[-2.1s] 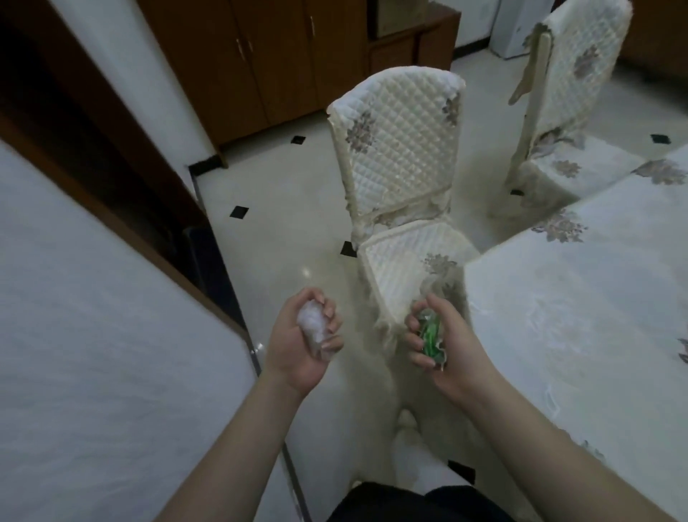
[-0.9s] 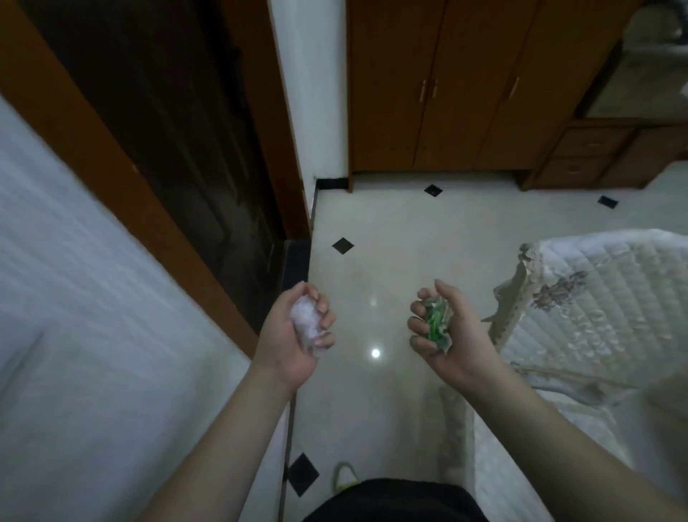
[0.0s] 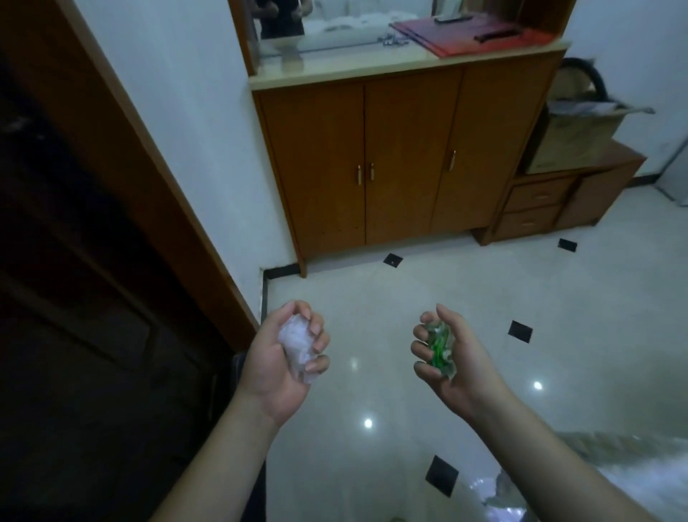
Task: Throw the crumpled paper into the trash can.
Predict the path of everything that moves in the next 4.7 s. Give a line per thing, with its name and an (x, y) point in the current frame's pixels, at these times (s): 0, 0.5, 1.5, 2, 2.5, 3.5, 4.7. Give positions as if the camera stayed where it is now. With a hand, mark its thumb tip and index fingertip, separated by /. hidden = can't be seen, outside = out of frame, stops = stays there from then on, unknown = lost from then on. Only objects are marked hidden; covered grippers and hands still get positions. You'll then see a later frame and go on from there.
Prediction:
crumpled white paper: (297, 344) (361, 194) outside outside outside outside outside
crumpled green and white paper: (441, 348) (467, 238) outside outside outside outside outside
left hand: (299, 307)/(307, 318) (366, 171)/(369, 179) outside outside outside outside outside
right hand: (431, 309)/(425, 325) (461, 212)/(457, 221) outside outside outside outside outside

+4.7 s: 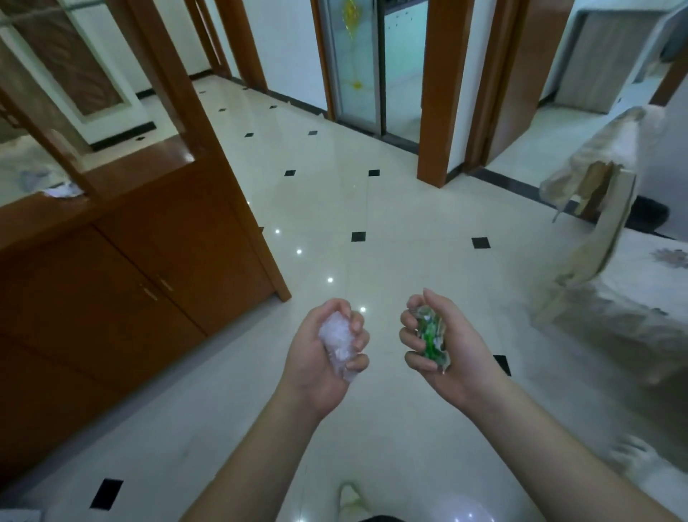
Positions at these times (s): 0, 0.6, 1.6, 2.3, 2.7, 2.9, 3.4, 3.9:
crumpled white paper: (338, 342) (368, 185) (483, 93) (490, 58) (538, 46) (562, 35) (596, 28) (646, 23)
crumpled green and white paper: (432, 336) (419, 186) (536, 95) (531, 62) (570, 56) (593, 47) (628, 37) (670, 38)
left hand: (345, 304)/(349, 319) (377, 165)/(373, 175) (492, 80)/(489, 86) (499, 48)/(497, 53) (548, 38)/(545, 40) (573, 27)/(571, 29) (607, 21)/(603, 23) (664, 17)/(657, 18)
right hand: (417, 294)/(412, 309) (417, 161)/(413, 171) (542, 79)/(534, 83) (538, 50)/(531, 53) (576, 46)/(570, 49) (599, 37)/(593, 39) (636, 29)/(629, 30) (686, 33)/(678, 29)

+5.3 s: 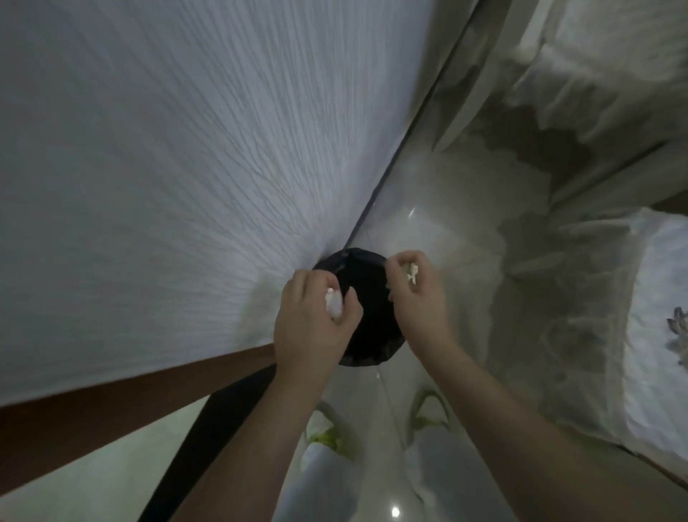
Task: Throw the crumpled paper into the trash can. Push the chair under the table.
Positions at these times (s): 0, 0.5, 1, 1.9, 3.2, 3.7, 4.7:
crumpled white paper: (333, 303) (342, 318) hidden hidden hidden hidden hidden
crumpled green and white paper: (412, 273) (366, 317) hidden hidden hidden hidden hidden
dining chair with quilted cover: (650, 339) (650, 339) (650, 339) (650, 339) (650, 339) (650, 339) outside
left hand: (350, 289)/(335, 290) (342, 325)/(337, 309) (348, 327)/(341, 296) (413, 448)/(363, 278) unknown
right hand: (390, 258)/(388, 267) (358, 315)/(366, 304) (365, 327)/(367, 294) (486, 432)/(504, 307) unknown

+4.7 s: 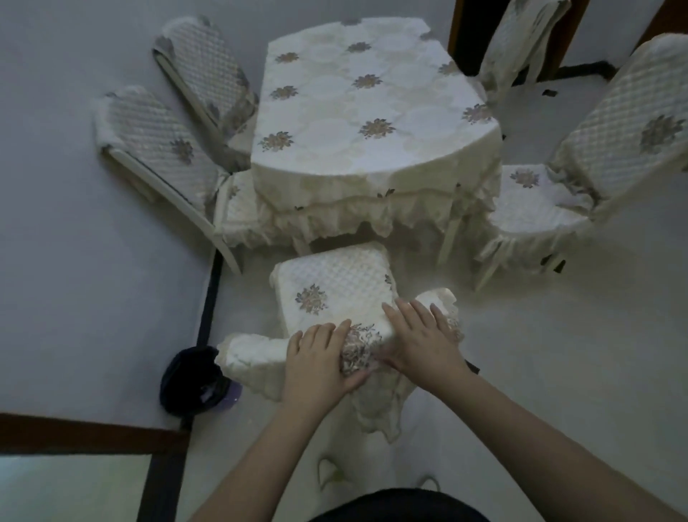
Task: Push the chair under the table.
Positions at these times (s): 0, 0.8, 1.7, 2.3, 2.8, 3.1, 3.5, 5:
dining chair with quilted cover: (349, 328) (342, 336) (343, 327) (387, 297) (394, 271) (398, 263) (395, 254) (385, 241)
left hand: (370, 368)/(344, 325) (321, 370)/(308, 347) (291, 357)/(286, 341) (328, 312)/(327, 300) (336, 285)/(336, 269) (343, 281)/(340, 263) (337, 272)/(336, 257) (334, 247)/(332, 240)
right hand: (375, 357)/(388, 308) (398, 334)/(384, 317) (419, 318)/(404, 307) (463, 290)/(448, 283) (454, 265)/(440, 256) (456, 259)/(439, 249) (449, 252)/(434, 241) (440, 240)/(430, 230)

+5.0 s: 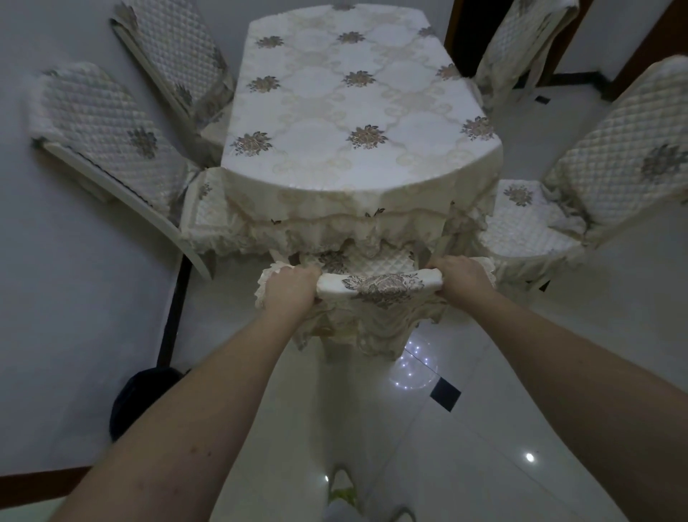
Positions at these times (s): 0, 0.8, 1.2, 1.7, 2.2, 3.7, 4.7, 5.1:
dining chair with quilted cover: (374, 294) (363, 298) (345, 307) (380, 293) stops
left hand: (314, 289)/(312, 279) (359, 308)/(346, 265) (530, 269)/(513, 236) outside outside outside outside outside
right hand: (437, 286)/(426, 272) (444, 296)/(444, 262) (569, 279)/(574, 255) outside outside outside outside outside

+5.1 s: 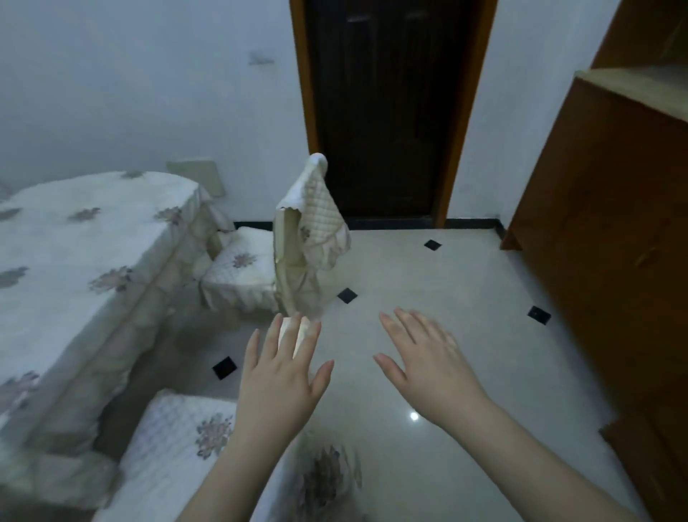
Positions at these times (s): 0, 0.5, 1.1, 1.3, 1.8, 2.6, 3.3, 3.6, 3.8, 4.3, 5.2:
dining chair with quilted cover: (285, 457) (285, 457) (285, 457) (285, 457) (263, 449) (260, 440) (258, 428) (278, 403) (294, 381) (278, 344) (209, 338)
left hand: (325, 363)/(310, 332) (267, 360)/(245, 346) (264, 391)/(233, 405) (284, 411)/(235, 423) (308, 444)/(259, 462) (290, 482)/(249, 484) (271, 477)/(272, 485) (299, 444)/(286, 443) (312, 406)/(300, 409) (290, 371)/(278, 358) (206, 345)/(198, 348)
right hand: (377, 351)/(386, 321) (288, 344)/(287, 322) (266, 362)/(230, 352) (291, 397)/(237, 382) (304, 425)/(262, 411) (292, 372)/(278, 380) (281, 357)/(273, 369) (302, 324)/(290, 338) (320, 307)/(312, 315) (302, 284)/(294, 292) (232, 285)/(220, 290)

